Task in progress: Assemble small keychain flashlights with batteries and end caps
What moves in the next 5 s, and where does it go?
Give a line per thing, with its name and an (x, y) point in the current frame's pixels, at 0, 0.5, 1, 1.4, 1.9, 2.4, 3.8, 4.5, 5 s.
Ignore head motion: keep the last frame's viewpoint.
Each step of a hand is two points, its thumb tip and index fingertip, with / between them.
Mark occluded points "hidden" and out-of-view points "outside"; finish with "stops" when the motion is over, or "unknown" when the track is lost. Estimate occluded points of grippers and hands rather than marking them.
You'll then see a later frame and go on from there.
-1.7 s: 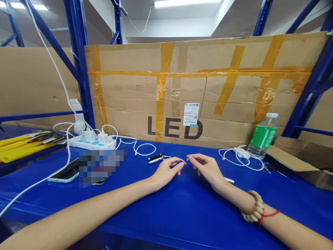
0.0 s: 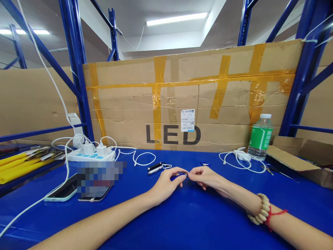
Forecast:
small flashlight end cap: (188, 173) (189, 180) (186, 171) (186, 173) (188, 173) (185, 172) (184, 167) (185, 171) (185, 170)
left hand: (186, 176)/(191, 173) (187, 182)/(193, 181) (183, 172)/(185, 183) (185, 173)/(187, 182) (187, 175)/(188, 184) (185, 169)/(185, 179) stops
right hand: (184, 176)/(192, 180) (186, 183)/(194, 183) (184, 174)/(187, 171) (190, 172)/(185, 175) (187, 176)/(187, 177) (185, 177)/(182, 171) (185, 171)/(182, 168) (185, 173)/(186, 171) (186, 173)/(184, 170)

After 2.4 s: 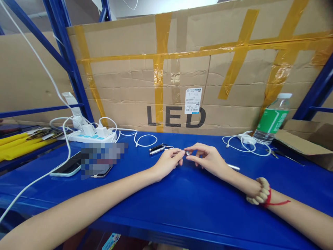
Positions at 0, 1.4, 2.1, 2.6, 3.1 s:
left hand: (187, 150)/(186, 160) (186, 150)/(187, 158) (187, 151)/(188, 159) (186, 150)/(186, 159) (191, 155)/(188, 168)
right hand: (186, 157)/(184, 152) (187, 152)/(184, 149) (186, 154)/(188, 152) (188, 154)/(186, 151) (190, 154)/(190, 157)

